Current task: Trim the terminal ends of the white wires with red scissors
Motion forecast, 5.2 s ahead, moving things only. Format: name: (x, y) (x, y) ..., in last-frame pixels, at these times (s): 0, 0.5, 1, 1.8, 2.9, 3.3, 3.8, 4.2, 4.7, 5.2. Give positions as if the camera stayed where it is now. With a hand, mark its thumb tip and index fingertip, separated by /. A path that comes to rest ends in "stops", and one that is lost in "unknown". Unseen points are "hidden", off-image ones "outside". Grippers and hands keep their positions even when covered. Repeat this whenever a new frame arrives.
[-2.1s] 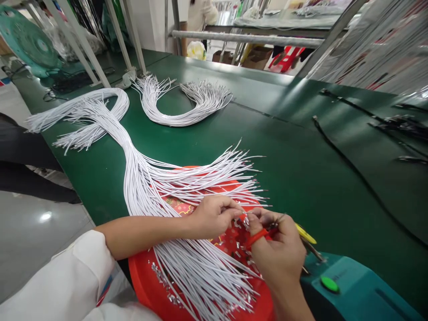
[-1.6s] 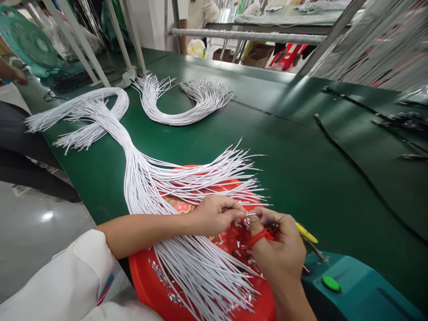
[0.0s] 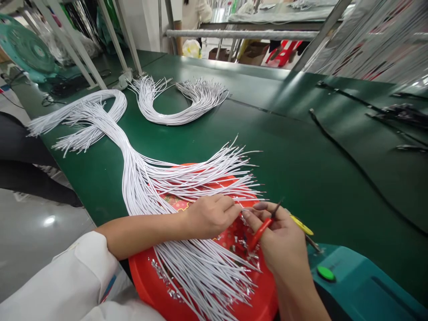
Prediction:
red-handled scissors: (265, 225) (257, 224) (266, 224) (349, 244) (390, 258) (306, 238) (268, 249) (256, 248) (255, 252) (302, 248)
white wire: (241, 209) (239, 209) (239, 208) (220, 178) hidden hidden hidden hidden hidden hidden
white wire: hidden hidden hidden hidden (246, 233) (250, 224) (239, 226) (239, 226) (231, 238) (233, 236)
left hand: (236, 214)/(234, 212) (235, 208)/(236, 215) (239, 209)/(239, 217) (216, 183)/(218, 184) (235, 229)/(241, 232) (245, 222)/(251, 224) (237, 219)/(245, 217) (235, 219)/(249, 208) (232, 204)/(239, 192) (242, 217)/(250, 217)
right hand: (241, 209)/(254, 208) (245, 208)/(252, 209) (245, 207)/(255, 204) (313, 212)/(349, 224) (333, 216)/(370, 225) (276, 212)/(286, 213) (253, 232)/(256, 232) (236, 232)/(245, 229) (236, 235)/(250, 233) (275, 219)/(289, 222)

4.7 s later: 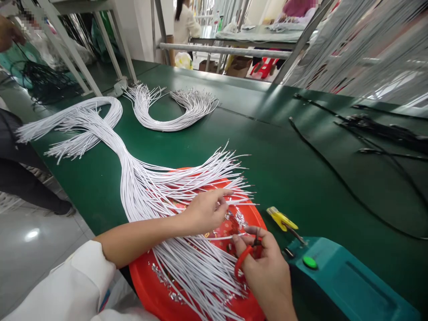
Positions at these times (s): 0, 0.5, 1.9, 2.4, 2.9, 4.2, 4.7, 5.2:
red-handled scissors: (250, 250) (290, 241) (237, 252) hidden hidden (282, 265) (273, 255) (277, 247)
white wire: hidden (248, 216) (217, 233) (236, 246) (245, 204) (247, 233) (246, 229) (243, 225)
left hand: (227, 204)/(233, 194) (237, 216)/(244, 217) (214, 233)/(211, 230) (234, 242)/(232, 244) (235, 200)/(242, 202) (245, 228)/(254, 223) (247, 237)/(256, 236) (242, 227)/(244, 227)
right hand: (232, 234)/(244, 232) (266, 217)/(278, 219) (230, 246)/(226, 234) unknown

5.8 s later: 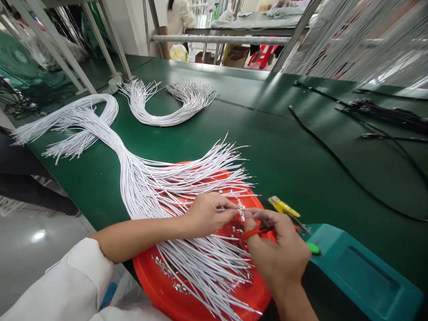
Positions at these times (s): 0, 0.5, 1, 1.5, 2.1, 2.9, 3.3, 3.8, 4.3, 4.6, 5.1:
red-handled scissors: (256, 231) (275, 227) (269, 226) (243, 231) (241, 230) (242, 230) (241, 231) (242, 231) (241, 231) (242, 231) (268, 236)
left hand: (234, 211)/(240, 212) (234, 208)/(234, 211) (240, 213)/(238, 214) (240, 209)/(237, 208) (245, 214)/(239, 212) (243, 215)/(239, 213) (242, 215)/(240, 214) (243, 215)/(240, 213) (244, 216)/(240, 215) (241, 215)/(240, 214) (234, 211)/(237, 214)
right hand: (249, 215)/(251, 212) (256, 208)/(269, 213) (249, 208)/(258, 211) (230, 222)/(232, 223) (228, 221)/(226, 215) (229, 219)/(229, 222) (229, 220)/(231, 224) (228, 222)/(229, 222) (229, 224)/(230, 224) (228, 223)/(230, 225) (252, 216)/(254, 208)

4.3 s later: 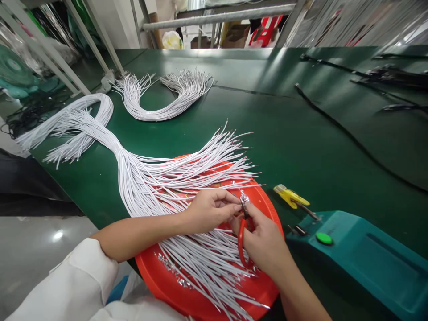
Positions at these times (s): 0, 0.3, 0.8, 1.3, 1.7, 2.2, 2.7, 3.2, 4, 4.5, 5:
red-handled scissors: (243, 224) (244, 224) (272, 228) (260, 217) (263, 222) (277, 226) (283, 226) (262, 223) (266, 216) (318, 220) (391, 245)
white wire: (239, 203) (239, 204) (237, 203) (233, 212) (243, 223) (249, 222) (241, 200) (238, 202) (238, 197) (239, 192) (221, 170)
left hand: (244, 208)/(241, 207) (242, 208)/(241, 207) (234, 204)/(239, 206) (231, 215)/(238, 219) (230, 223)/(237, 225) (240, 221)/(253, 222) (237, 200)/(238, 199) (236, 204)/(240, 202) (235, 196)/(237, 203) (225, 196)/(232, 196) (218, 181)/(218, 177)
right hand: (230, 218)/(232, 217) (229, 216)/(232, 218) (254, 208)/(256, 200) (250, 223)/(240, 216) (248, 222)/(252, 223) (251, 220)/(255, 213) (251, 208)/(265, 205) (244, 205)/(255, 207) (251, 200)/(259, 202) (285, 195)/(308, 202) (333, 203)/(372, 208)

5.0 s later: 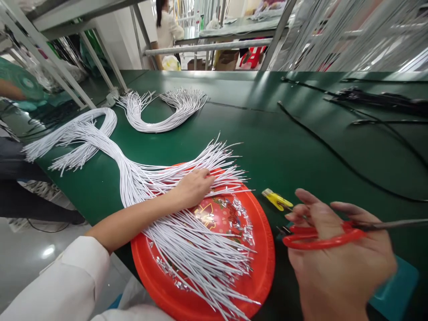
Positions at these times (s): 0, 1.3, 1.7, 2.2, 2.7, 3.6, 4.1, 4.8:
red-handled scissors: (348, 233) (258, 226) (260, 222) (254, 229) (258, 223) (252, 225) (236, 227) (243, 233)
white wire: hidden (234, 210) (232, 207) (233, 209) (233, 209) (230, 204) (230, 206) (228, 202)
left hand: (213, 187)/(213, 183) (234, 212)/(235, 214) (230, 208)/(233, 212) (232, 211)/(235, 213) (230, 211)/(235, 213) (230, 204)/(231, 209) (230, 208)/(232, 211) (225, 203)/(229, 205)
right hand: (304, 200)/(334, 203) (239, 209)/(248, 207) (240, 204)/(252, 206) (238, 210)/(249, 212) (242, 204)/(252, 210) (234, 210)/(242, 214) (223, 217)/(228, 222) (225, 218)/(230, 220)

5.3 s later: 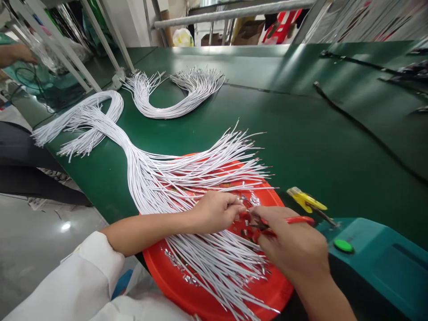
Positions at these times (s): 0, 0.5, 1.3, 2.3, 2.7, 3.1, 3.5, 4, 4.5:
red-handled scissors: (276, 224) (269, 228) (273, 236) (285, 230) (287, 235) (279, 221) (278, 217) (389, 230) outside
white wire: (243, 208) (249, 226) (252, 227) (258, 223) (245, 201) (245, 199) (245, 199) (220, 147) hidden
left hand: (241, 208)/(244, 216) (239, 223)/(242, 225) (246, 227)/(247, 231) (250, 224)/(258, 224) (243, 204)/(243, 204) (242, 200)/(242, 200) (241, 200)/(244, 202) (218, 156)/(220, 155) (241, 244)/(233, 235)
right hand: (261, 223)/(248, 214) (247, 223)/(260, 223) (265, 225)/(265, 224) (257, 223)/(261, 216) (255, 215)/(271, 215) (260, 203)/(268, 203) (258, 197)/(270, 197) (332, 194)/(370, 199) (376, 208)/outside

